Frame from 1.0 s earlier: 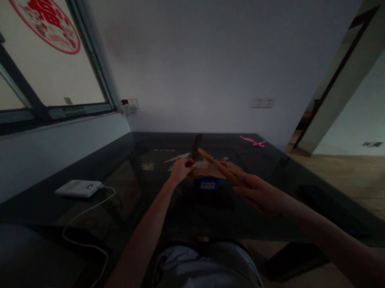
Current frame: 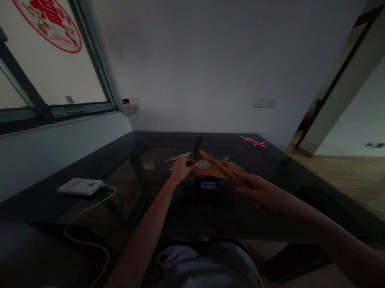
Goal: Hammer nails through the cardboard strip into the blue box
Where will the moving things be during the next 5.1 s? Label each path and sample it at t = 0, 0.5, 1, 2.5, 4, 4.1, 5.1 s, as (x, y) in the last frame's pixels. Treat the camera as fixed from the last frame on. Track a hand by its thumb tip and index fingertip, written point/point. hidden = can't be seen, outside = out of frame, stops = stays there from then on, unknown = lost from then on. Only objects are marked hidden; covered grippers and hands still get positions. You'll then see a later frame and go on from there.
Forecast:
wooden-handled hammer: (221, 165) (221, 167) (222, 167) (233, 171) (232, 172) (232, 172) (229, 171)
small metal nail: hidden hidden hidden (171, 183) (198, 154) (199, 158) (200, 164)
left hand: (196, 165)/(196, 166) (196, 165)/(196, 166) (196, 165)/(196, 166) (170, 183)/(171, 182) (197, 154)/(198, 151) (199, 157)/(200, 154) (200, 164)/(201, 162)

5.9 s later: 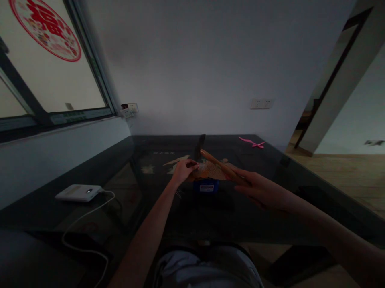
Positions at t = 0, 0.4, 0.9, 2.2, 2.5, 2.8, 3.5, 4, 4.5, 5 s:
wooden-handled hammer: (223, 166) (224, 164) (224, 169) (223, 167) (223, 165) (222, 167) (236, 167) (241, 168) stops
small metal nail: (176, 191) (176, 191) (176, 191) (176, 191) (176, 191) (176, 191) (176, 191) (173, 188) (184, 176) (202, 155)
left hand: (198, 166)/(198, 166) (198, 167)/(199, 167) (198, 167)/(198, 167) (198, 167)/(199, 165) (197, 168)/(197, 165) (197, 168)/(197, 165) (190, 165)/(191, 163) (172, 187)/(171, 186) (163, 184)/(163, 183) (197, 154)/(196, 154)
right hand: (235, 190)/(223, 172) (237, 188)/(226, 170) (237, 189)/(225, 171) (235, 190)/(224, 172) (235, 188)/(224, 171) (234, 189)/(222, 170) (240, 188)/(236, 175) (243, 189)/(239, 177) stops

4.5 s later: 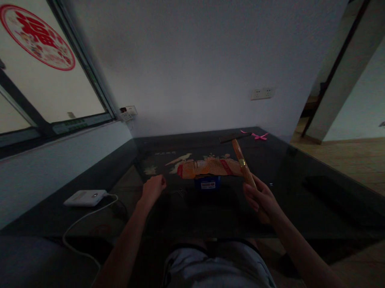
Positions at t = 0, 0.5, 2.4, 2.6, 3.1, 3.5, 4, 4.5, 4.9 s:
wooden-handled hammer: (243, 164) (242, 166) (224, 165) (224, 164) (225, 163) (225, 164) (224, 169) (223, 168) (227, 164)
small metal nail: (183, 173) (195, 153) (199, 165) stops
left hand: (164, 184)/(164, 184) (195, 152)/(194, 152) (200, 165)/(199, 164) stops
right hand: (245, 185)/(242, 172) (244, 185)/(241, 172) (239, 190)/(227, 173) (239, 189)/(228, 173) (240, 190)/(228, 171) (239, 191)/(227, 173) (238, 191)/(227, 177) (238, 190)/(227, 177) (241, 189)/(232, 171)

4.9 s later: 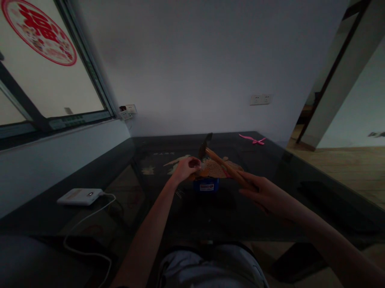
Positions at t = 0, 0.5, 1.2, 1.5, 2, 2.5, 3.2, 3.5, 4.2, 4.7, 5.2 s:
wooden-handled hammer: (226, 166) (220, 167) (219, 166) (218, 172) (219, 169) (217, 169) (216, 172) (216, 170) (225, 168) stops
right hand: (240, 191)/(231, 173) (233, 191)/(223, 175) (232, 191)/(221, 172) (232, 194)/(221, 177) (232, 192)/(222, 176) (229, 191)/(220, 176) (228, 193)/(218, 178) (228, 192)/(218, 178) (236, 192)/(229, 177) stops

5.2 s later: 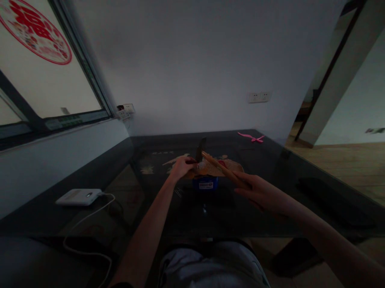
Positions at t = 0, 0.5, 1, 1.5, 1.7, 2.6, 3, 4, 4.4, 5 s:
wooden-handled hammer: (223, 168) (223, 167) (221, 164) (226, 163) (228, 164) (239, 168) (235, 170) stops
small metal nail: hidden hidden hidden hidden hidden hidden (175, 190) (172, 188) (188, 185) (201, 156)
left hand: (198, 164)/(198, 164) (198, 165)/(198, 165) (198, 166)/(198, 165) (198, 166)/(198, 164) (198, 167)/(198, 163) (179, 191)/(180, 188) (175, 192)/(175, 190) (171, 187)/(170, 186) (186, 188)/(187, 183) (200, 153)/(199, 153)
right hand: (236, 191)/(226, 176) (235, 190)/(225, 174) (237, 188)/(223, 172) (237, 187)/(229, 168) (238, 189)/(233, 171) (239, 189)/(237, 176) stops

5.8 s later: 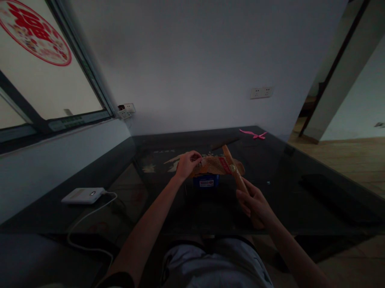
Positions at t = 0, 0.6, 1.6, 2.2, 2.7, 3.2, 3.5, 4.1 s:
wooden-handled hammer: (233, 169) (233, 152) (229, 162) (244, 171) (254, 176) (237, 167) (231, 170) (229, 158)
left hand: (202, 159)/(201, 158) (202, 163)/(202, 162) (202, 165)/(201, 163) (178, 162)/(176, 159) (178, 169)/(175, 168) (203, 163)/(202, 160) (203, 163)/(202, 164) (203, 164)/(202, 165)
right hand: (237, 191)/(235, 176) (240, 176)/(236, 159) (241, 186)/(232, 168) (252, 196)/(248, 181) (259, 202)/(256, 186) (244, 192)/(241, 176) (239, 192)/(236, 178) (234, 178)/(232, 164)

